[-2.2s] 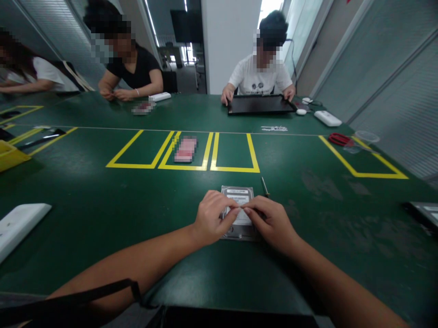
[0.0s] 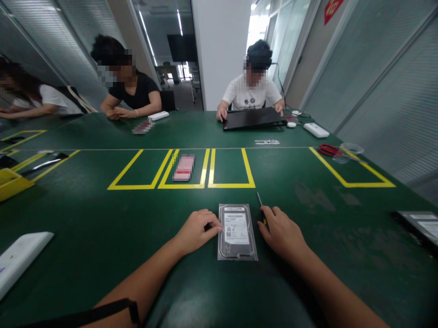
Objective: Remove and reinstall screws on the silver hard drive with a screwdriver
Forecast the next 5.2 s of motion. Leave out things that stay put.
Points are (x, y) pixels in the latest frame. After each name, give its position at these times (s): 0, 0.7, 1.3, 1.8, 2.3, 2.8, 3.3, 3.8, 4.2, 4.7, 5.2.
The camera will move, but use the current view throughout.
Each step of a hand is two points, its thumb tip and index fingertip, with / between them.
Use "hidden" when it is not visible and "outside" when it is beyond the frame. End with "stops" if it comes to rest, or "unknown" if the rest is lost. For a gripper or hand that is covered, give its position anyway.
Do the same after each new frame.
right hand: (261, 221)/(262, 210) (262, 221)/(262, 210) (260, 222)/(260, 210) (260, 222)/(260, 209) (261, 223)/(261, 210) (262, 222)/(261, 209) (267, 216)/(263, 206) (267, 215)/(263, 204) (268, 214)/(264, 202) stops

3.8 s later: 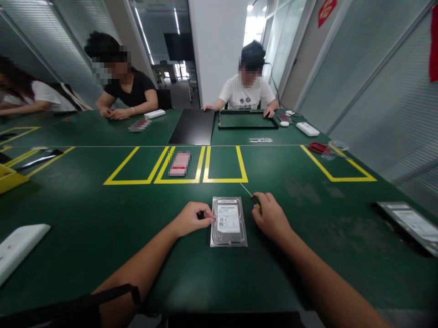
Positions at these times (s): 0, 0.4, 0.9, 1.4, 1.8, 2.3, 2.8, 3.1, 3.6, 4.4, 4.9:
black and yellow screwdriver: (253, 197) (255, 197) (257, 196) (255, 195) (255, 196) (254, 196) (251, 197) (251, 196) (254, 191) (225, 199) (219, 200)
right hand: (257, 206)/(253, 196) (257, 204)/(254, 194) (260, 203)/(257, 194) (258, 203)/(256, 194) (257, 203)/(255, 196) (257, 203)/(255, 196) (256, 205)/(252, 198) (256, 204)/(253, 197) (258, 195)/(264, 186) (222, 194)/(223, 190) (213, 202)/(216, 198)

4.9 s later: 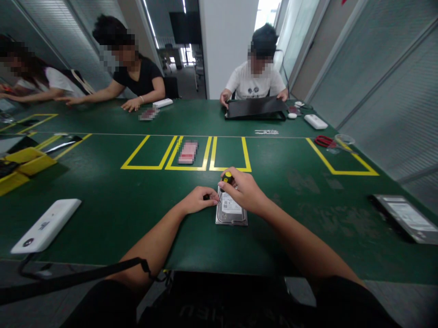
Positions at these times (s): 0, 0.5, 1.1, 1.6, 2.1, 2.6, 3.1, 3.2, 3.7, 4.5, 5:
black and yellow screwdriver: (224, 182) (224, 182) (225, 182) (225, 182) (227, 181) (225, 184) (226, 184) (227, 184) (237, 183) (224, 182) (224, 182)
right hand: (220, 183)/(222, 181) (221, 183)/(222, 180) (221, 185)/(221, 180) (223, 185)/(222, 179) (225, 184)/(224, 178) (222, 190)/(220, 183) (222, 188)/(226, 183) (223, 187)/(226, 183) (240, 180)/(241, 176) (221, 182)/(223, 179) (219, 183)/(221, 180)

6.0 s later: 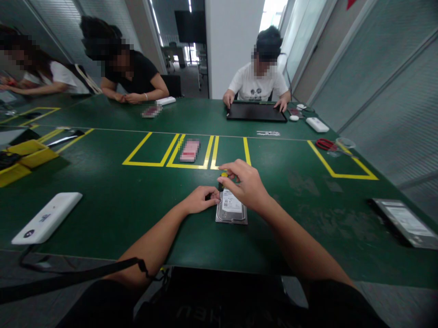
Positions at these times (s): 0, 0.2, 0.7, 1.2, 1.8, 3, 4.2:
right hand: (220, 178)/(219, 172) (222, 178)/(225, 179) (222, 175)/(224, 179) (223, 176)/(223, 179) stops

